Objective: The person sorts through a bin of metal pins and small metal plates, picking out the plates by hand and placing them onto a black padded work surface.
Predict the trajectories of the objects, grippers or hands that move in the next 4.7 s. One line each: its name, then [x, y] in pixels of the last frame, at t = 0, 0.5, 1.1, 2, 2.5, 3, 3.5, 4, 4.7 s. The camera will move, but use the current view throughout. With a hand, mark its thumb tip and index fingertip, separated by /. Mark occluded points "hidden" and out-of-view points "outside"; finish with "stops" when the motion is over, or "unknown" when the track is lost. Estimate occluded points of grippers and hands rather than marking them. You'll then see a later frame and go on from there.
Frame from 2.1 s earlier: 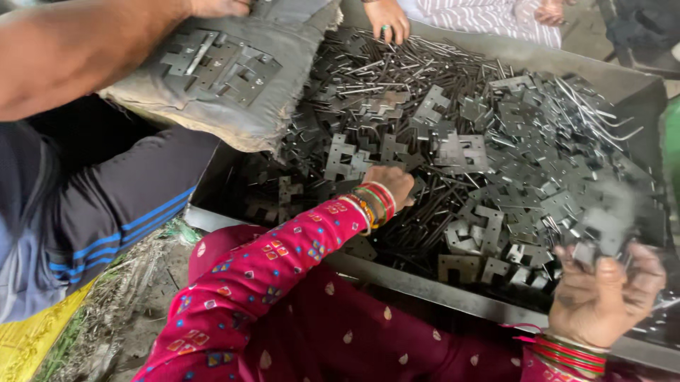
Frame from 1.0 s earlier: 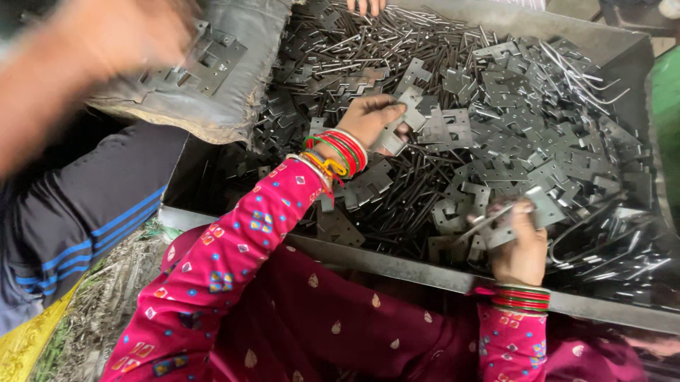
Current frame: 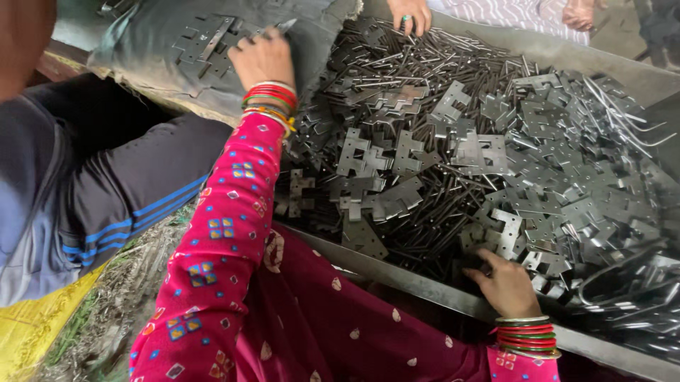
notched metal hinge plate: hidden [577, 276] [439, 237] [483, 230] [281, 0] hidden hidden hidden hidden
notched metal hinge plate: hidden hidden hidden hidden hidden [502, 240] [562, 258] [502, 238] [496, 265]
notched metal hinge plate: hidden hidden hidden hidden hidden hidden hidden [433, 175] [453, 203]
left hand: [276, 37]/[266, 21] [412, 186]/[411, 186] [405, 196]/[405, 187] [467, 254]/[469, 229] [276, 15]/[275, 21] [306, 16]/[301, 3] [390, 159]/[390, 161] [430, 176]/[433, 158] [466, 184]/[460, 186]
right hand: [468, 270]/[477, 251] [615, 283]/[595, 272] [431, 241]/[447, 238] [494, 242]/[472, 236] [478, 260]/[507, 253] [474, 260]/[511, 255] [585, 267]/[576, 262] [491, 238]/[494, 231] [529, 249]/[508, 240]

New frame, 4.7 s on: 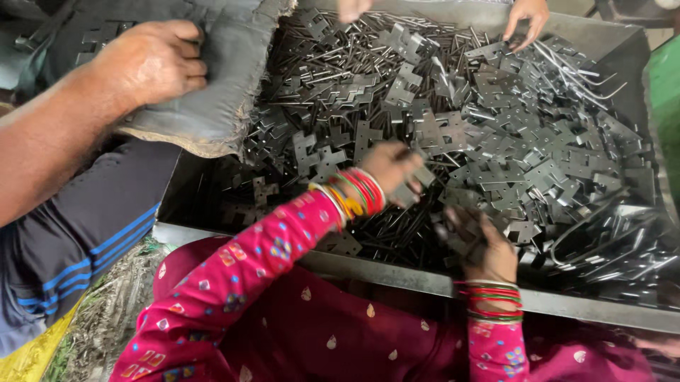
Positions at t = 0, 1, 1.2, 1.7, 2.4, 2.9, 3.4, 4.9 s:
notched metal hinge plate: hidden hidden [472, 208] [546, 261] [510, 220] [437, 220] hidden hidden
notched metal hinge plate: hidden hidden hidden hidden [416, 163] [437, 220] hidden hidden
notched metal hinge plate: hidden hidden hidden hidden hidden hidden [456, 207] [408, 252]
left hand: [419, 162]/[416, 164] [306, 72]/[299, 51] [377, 157]/[375, 153] [377, 192]/[379, 190] [409, 162]/[410, 153] [439, 231]/[420, 211] [230, 52]/[229, 54] [406, 127]/[412, 131]
right hand: [489, 214]/[469, 209] [451, 203]/[467, 191] [462, 210]/[473, 202] [561, 246]/[552, 240] [481, 223]/[489, 215] [461, 214]/[432, 207] [447, 229]/[465, 219] [399, 264]/[403, 245]

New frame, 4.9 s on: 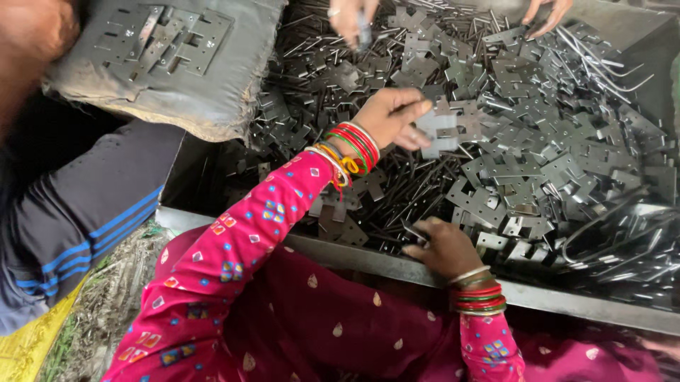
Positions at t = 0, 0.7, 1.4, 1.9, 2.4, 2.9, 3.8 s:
notched metal hinge plate: [418, 235] [497, 228] [318, 12] outside hidden hidden hidden
notched metal hinge plate: [438, 131] [433, 136] [316, 12] outside hidden hidden hidden
notched metal hinge plate: hidden hidden hidden hidden [490, 205] [432, 222] [461, 227]
left hand: [424, 104]/[428, 110] [430, 147]/[434, 130] [312, 39]/[312, 38] outside [368, 104]/[361, 92] [360, 150]/[357, 138] [430, 141]/[431, 146]
right hand: [408, 246]/[413, 228] [510, 208]/[496, 206] [453, 206]/[470, 183] [457, 205]/[473, 187] [479, 200]/[490, 190] [415, 228]/[420, 219] [481, 207]/[465, 196]

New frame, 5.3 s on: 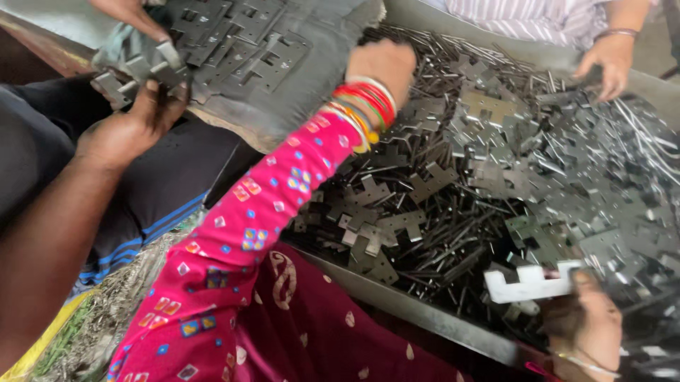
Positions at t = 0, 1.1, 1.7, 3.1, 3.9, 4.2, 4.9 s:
notched metal hinge plate: [531, 282] [537, 284] [479, 218] [357, 20] hidden hidden hidden
notched metal hinge plate: hidden [479, 148] [479, 213] [357, 20] hidden hidden hidden
left hand: [398, 71]/[393, 64] [480, 130]/[479, 135] [470, 219]/[468, 209] [349, 77]/[344, 34] [389, 120]/[384, 113] [422, 198]/[418, 187] [421, 247]/[433, 214]
right hand: [588, 280]/[574, 277] [564, 264]/[546, 260] [493, 264]/[471, 244] [407, 267]/[413, 261] [404, 270]/[412, 262] [406, 272]/[411, 265] [518, 245]/[542, 241]

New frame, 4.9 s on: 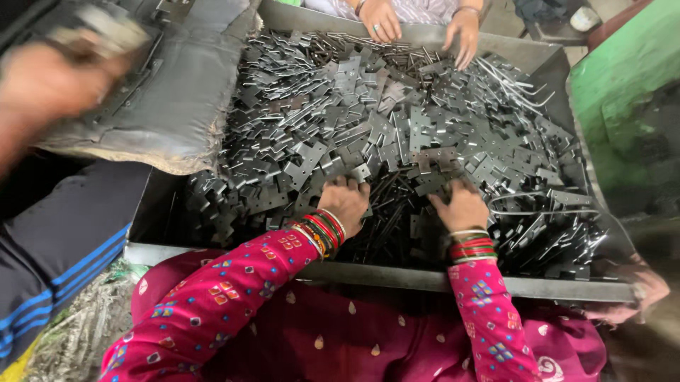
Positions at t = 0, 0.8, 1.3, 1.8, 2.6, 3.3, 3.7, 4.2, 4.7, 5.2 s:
notched metal hinge plate: [436, 186] [452, 184] [471, 200] [424, 202] [419, 212] hidden hidden hidden hidden hidden
notched metal hinge plate: [356, 173] [362, 192] [359, 166] [355, 170] hidden hidden hidden hidden hidden hidden
notched metal hinge plate: hidden hidden hidden hidden hidden hidden [524, 218] [479, 230] [433, 219] [415, 222]
notched metal hinge plate: hidden hidden hidden hidden hidden hidden hidden [416, 159] [374, 131] [415, 222]
left hand: [354, 223]/[356, 191] [364, 190]/[362, 178] [361, 155]/[365, 154] [358, 159]/[362, 158] [365, 187]/[371, 161] [262, 97]/[254, 67] [418, 179]/[423, 170] [411, 147]/[408, 144] [357, 146]/[357, 120] [415, 235]/[411, 198]
right hand: [435, 196]/[453, 187] [446, 182]/[444, 174] [457, 188]/[455, 187] [413, 202]/[425, 201] [409, 208]/[413, 201] [456, 211]/[468, 207] [565, 221]/[564, 216] [507, 205]/[477, 203] [423, 214]/[422, 208] [436, 207]/[419, 202]

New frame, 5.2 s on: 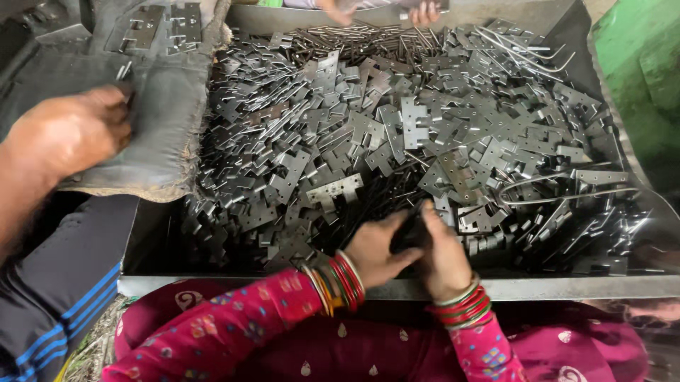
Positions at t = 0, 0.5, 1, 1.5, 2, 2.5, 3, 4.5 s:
notched metal hinge plate: [411, 228] [165, 82] hidden hidden hidden hidden hidden hidden
notched metal hinge plate: [411, 228] [165, 82] hidden hidden hidden hidden hidden hidden
notched metal hinge plate: hidden hidden [487, 206] [469, 218] [432, 221] [407, 219] [208, 83] hidden
notched metal hinge plate: hidden hidden hidden hidden [361, 158] [407, 219] [208, 83] hidden
left hand: [410, 243]/[403, 203] [155, 98]/[158, 102] [325, 172]/[324, 172] [342, 186]/[341, 179] [329, 129]/[341, 142] [406, 233]/[395, 199] [198, 107]/[198, 101] [290, 169]/[291, 168]
right hand: [433, 210]/[416, 205] [460, 203]/[483, 195] [473, 203]/[485, 199] [469, 205]/[459, 202] [421, 225]/[431, 215] [423, 216]/[406, 212] [469, 226]/[486, 214] [399, 240]/[401, 227]

